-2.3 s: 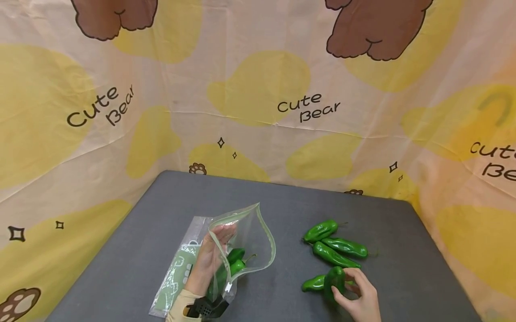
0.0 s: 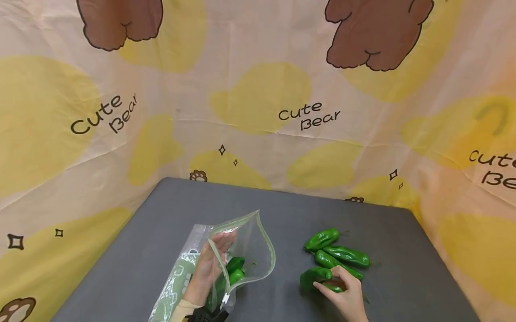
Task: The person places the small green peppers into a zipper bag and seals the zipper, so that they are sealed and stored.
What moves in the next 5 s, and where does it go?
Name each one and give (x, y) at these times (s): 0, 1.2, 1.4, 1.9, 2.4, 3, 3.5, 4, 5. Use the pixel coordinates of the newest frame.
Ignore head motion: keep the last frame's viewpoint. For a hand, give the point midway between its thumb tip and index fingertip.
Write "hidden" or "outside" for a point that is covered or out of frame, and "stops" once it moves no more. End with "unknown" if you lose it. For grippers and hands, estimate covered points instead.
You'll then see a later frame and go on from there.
dark green pepper: (314, 278) (319, 267) (319, 265) (319, 260) (320, 255) (308, 255) (295, 255) (286, 258) (273, 264)
right hand: (318, 283) (320, 270) (321, 268) (320, 261) (324, 258) (313, 258) (298, 255) (291, 256) (282, 261)

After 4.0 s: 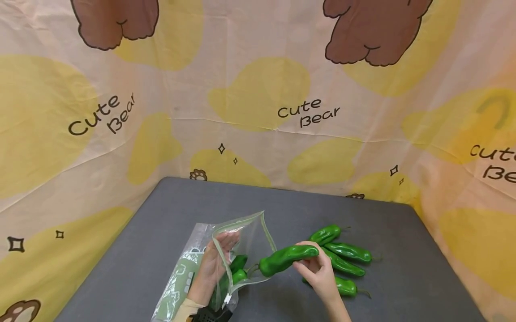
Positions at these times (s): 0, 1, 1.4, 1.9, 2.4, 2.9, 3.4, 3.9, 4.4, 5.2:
dark green pepper: (287, 257) (274, 262) (268, 264) (264, 265) (257, 267) (254, 267) (253, 268) (248, 273) (246, 276) (246, 276)
right hand: (292, 255) (283, 260) (278, 260) (276, 258) (274, 260) (272, 261) (273, 263) (266, 267) stops

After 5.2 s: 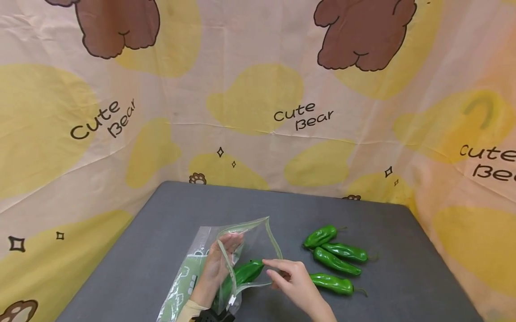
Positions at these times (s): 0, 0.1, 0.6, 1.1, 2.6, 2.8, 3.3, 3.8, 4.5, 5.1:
long light green pepper: (330, 283) (330, 283) (330, 283) (330, 283) (317, 278) (317, 273) (318, 266) (317, 261) (311, 253) (309, 248)
right hand: (262, 267) (265, 266) (295, 258) (315, 259) (318, 282) (318, 279) (319, 274) (316, 268) (309, 257) (309, 251)

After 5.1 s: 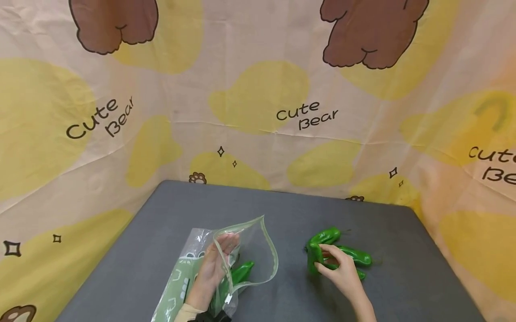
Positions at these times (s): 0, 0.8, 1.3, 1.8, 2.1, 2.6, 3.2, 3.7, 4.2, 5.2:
long light green pepper: (314, 256) (316, 250) (316, 248) (310, 250) (299, 253) (284, 257) (273, 249) (264, 254) (268, 261) (252, 267)
right hand: (312, 255) (315, 251) (315, 248) (309, 251) (298, 251) (283, 258) (274, 249) (270, 254) (275, 262) (257, 267)

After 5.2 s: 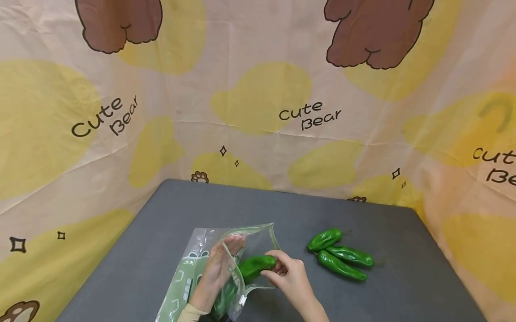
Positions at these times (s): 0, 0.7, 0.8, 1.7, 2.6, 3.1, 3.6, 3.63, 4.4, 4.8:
long light green pepper: (254, 266) (247, 271) stops
right hand: (259, 266) (260, 270) (260, 271) (259, 270) (312, 254) (339, 260) (341, 265) (342, 264) (339, 270) (338, 269)

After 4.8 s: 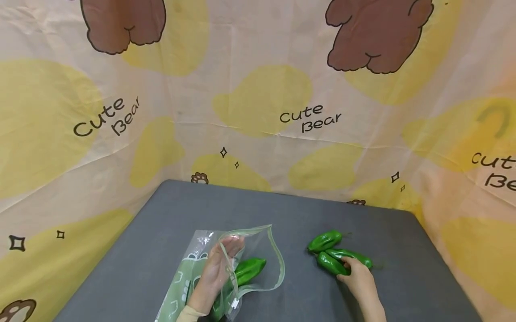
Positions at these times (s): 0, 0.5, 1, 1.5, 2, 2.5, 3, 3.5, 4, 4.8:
thick green pepper: (335, 266) (335, 267) (330, 267) (322, 261) (321, 258) (317, 252) (319, 251) (311, 245) (309, 241) (286, 244)
right hand: (337, 271) (336, 272) (332, 275) (322, 270) (316, 263) (319, 256) (319, 253) (315, 247) (316, 244) (289, 245)

